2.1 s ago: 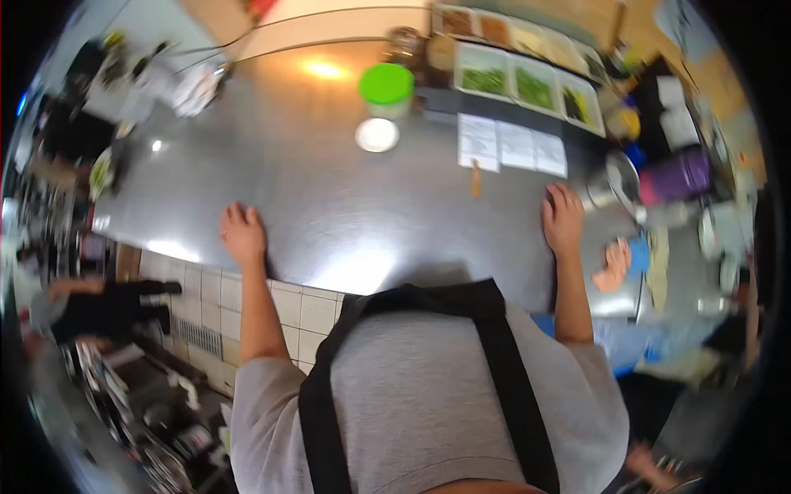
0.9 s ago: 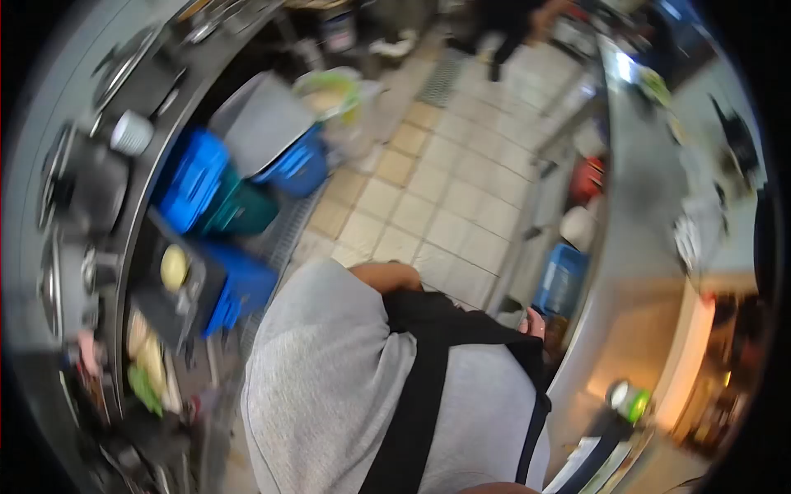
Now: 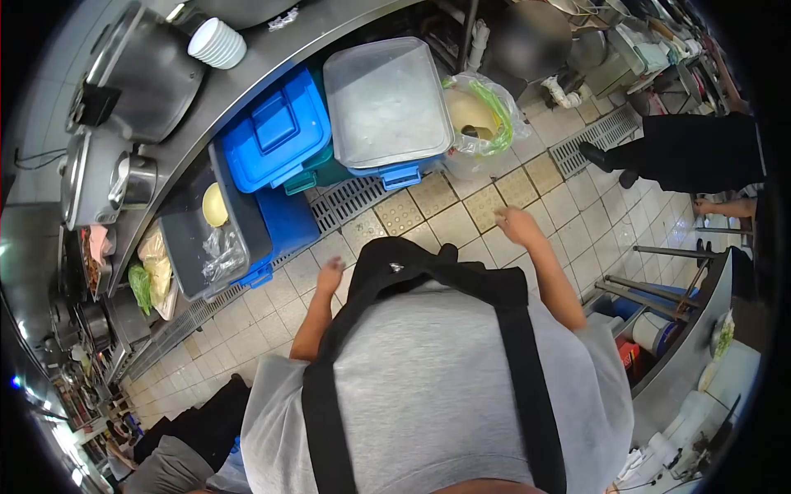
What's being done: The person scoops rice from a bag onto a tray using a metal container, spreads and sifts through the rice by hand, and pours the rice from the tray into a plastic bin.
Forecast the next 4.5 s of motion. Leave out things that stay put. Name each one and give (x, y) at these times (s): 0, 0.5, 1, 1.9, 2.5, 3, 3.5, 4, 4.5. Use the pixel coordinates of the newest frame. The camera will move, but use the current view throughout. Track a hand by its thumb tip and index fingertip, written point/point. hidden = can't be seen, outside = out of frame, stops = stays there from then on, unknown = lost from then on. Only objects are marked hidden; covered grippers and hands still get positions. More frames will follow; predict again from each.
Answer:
round metal container: (475, 132) (467, 114) (462, 110) (467, 131) (471, 109) (408, 66) (372, 39) (453, 98) (466, 122)
left hand: (344, 265)/(339, 260) (367, 189)/(365, 185) (362, 163)/(371, 173) (372, 165)/(377, 172) (372, 169)/(381, 180) stops
right hand: (499, 221)/(499, 213) (472, 123)/(475, 120) (471, 117)/(466, 109) (476, 143)/(476, 139) (488, 118)/(486, 119) (434, 71)/(424, 52) (402, 45)/(380, 32) (469, 109)/(462, 101) (466, 131)/(466, 123)

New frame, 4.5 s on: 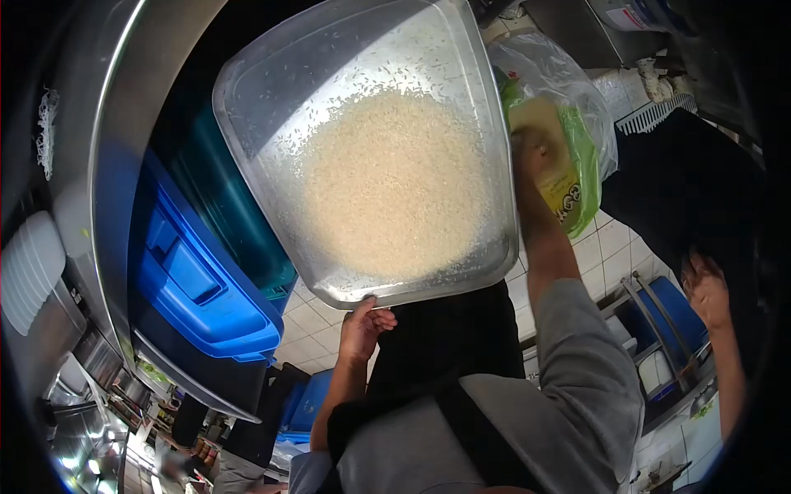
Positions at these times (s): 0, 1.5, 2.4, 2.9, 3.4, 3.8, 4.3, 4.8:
rectangular metal tray: (371, 154) (372, 172) (372, 172) (370, 152) (373, 149) (372, 162) (374, 166) (372, 170)
round metal container: (529, 146) (488, 129) (560, 183) (529, 125) (519, 145) (567, 180) (485, 136) (375, 117)
right hand: (519, 143)/(521, 126) (539, 206)/(514, 147) (582, 204)/(569, 168) (524, 136)/(518, 115) (533, 152)/(534, 138) (591, 203)/(583, 187) (525, 220)/(503, 138) (403, 227)/(242, 310)

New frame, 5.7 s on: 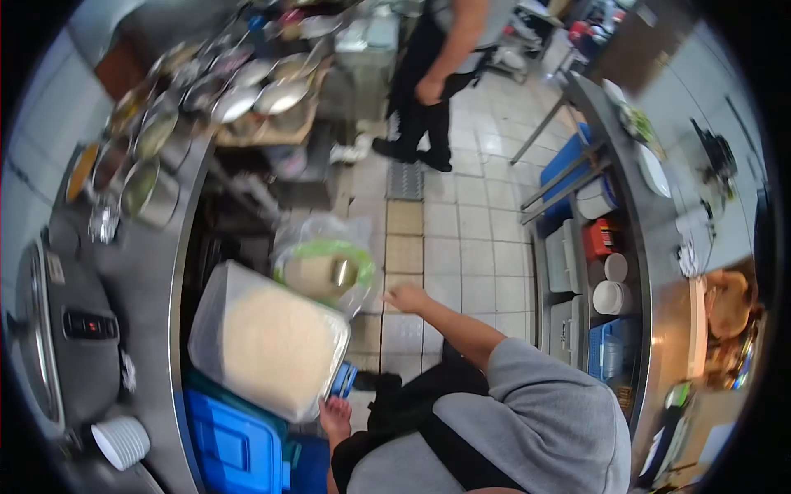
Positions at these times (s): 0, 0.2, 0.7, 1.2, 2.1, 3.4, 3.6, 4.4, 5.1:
rectangular metal tray: (268, 342) (268, 342) (268, 342) (268, 342) (268, 342) (278, 340) (295, 334) (222, 374) (210, 393)
left hand: (317, 400)/(334, 401) (352, 390)/(365, 395) (446, 291)/(444, 296) (433, 200)/(434, 206) (443, 428)/(446, 425) (290, 403)/(302, 400) (308, 403)/(321, 398) (247, 476)/(259, 463) (238, 480)/(244, 465)
right hand: (382, 297)/(394, 297) (485, 318)/(491, 315) (551, 274)/(551, 279) (564, 230)/(564, 237) (527, 293)/(526, 289) (311, 289)/(320, 287) (342, 274)/(347, 276) (263, 280)/(268, 282) (164, 335)/(161, 342)

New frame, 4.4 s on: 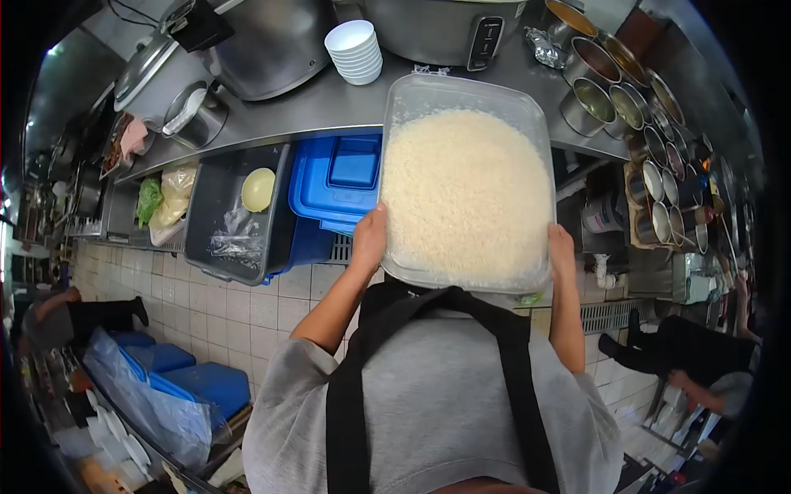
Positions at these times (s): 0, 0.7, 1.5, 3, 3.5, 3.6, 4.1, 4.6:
rectangular metal tray: (466, 183) (452, 179) stops
left hand: (381, 206)/(388, 217) (362, 191)/(369, 194) (365, 190)/(366, 194) (365, 192)/(366, 188) unknown
right hand: (551, 228)/(545, 230) (501, 130)/(490, 124) (434, 122)/(412, 122) (432, 122)/(422, 115) (436, 111)/(425, 107) (454, 112)/(445, 110) (483, 114)/(469, 114) (489, 114)/(475, 111)

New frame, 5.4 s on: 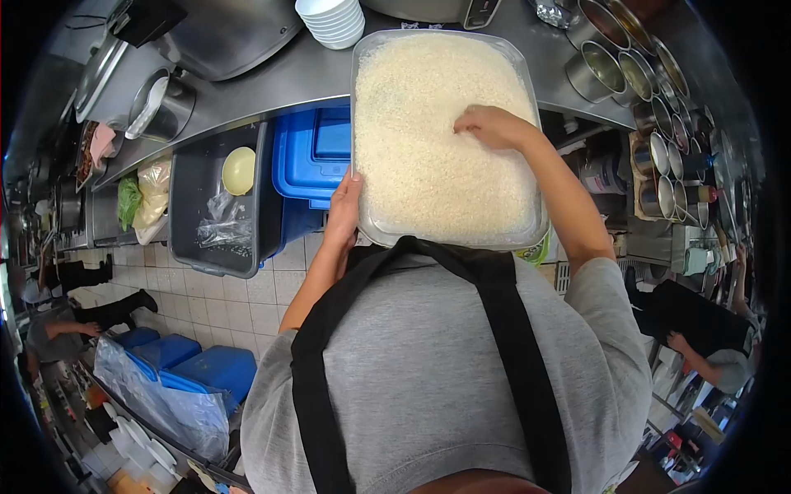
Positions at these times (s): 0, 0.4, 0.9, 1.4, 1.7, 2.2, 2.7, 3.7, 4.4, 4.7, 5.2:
rectangular metal tray: (447, 140) (444, 139) (444, 140) (441, 140) (442, 140) (442, 141) (419, 127) (446, 138) stops
right hand: (472, 129)/(458, 129) (434, 141)/(419, 140) (400, 153)/(384, 150) (440, 126)/(427, 123) (431, 116)/(417, 111) (430, 122)/(417, 115) (439, 156)/(422, 142) (518, 164)/(513, 163) (481, 207)/(470, 212) (475, 122)/(459, 117) (466, 170)/(461, 165)

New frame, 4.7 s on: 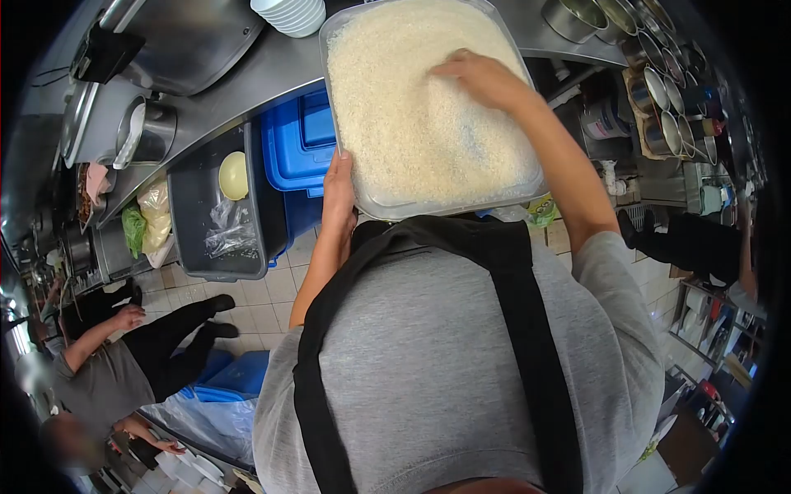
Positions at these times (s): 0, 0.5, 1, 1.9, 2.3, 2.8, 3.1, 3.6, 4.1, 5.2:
rectangular metal tray: (433, 104) (429, 104) (428, 104) (427, 106) (503, 144) (544, 194) (516, 190) (502, 169) (499, 151) (593, 183)
blue plastic bin lid: (300, 138) (300, 138) (300, 138) (300, 138) (300, 138) (300, 138) (300, 138) (300, 138) (300, 138) (333, 138)
left hand: (348, 151)/(350, 147) (342, 153)/(345, 149) (339, 151)/(346, 148) (337, 125)/(358, 124) (429, 166)/(425, 166) (492, 220)/(496, 220) (474, 221)/(482, 221) (464, 211)/(478, 209) (473, 212)/(477, 217) (330, 115)/(327, 112)
right hand: (456, 78)/(438, 77) (455, 130)/(450, 125) (403, 97)/(392, 90) (541, 119)/(533, 124) (593, 171)/(587, 172) (617, 209)/(614, 208) (588, 178)/(588, 182) (556, 119)/(557, 118) (523, 82)/(523, 83) (677, 252)/(681, 244)

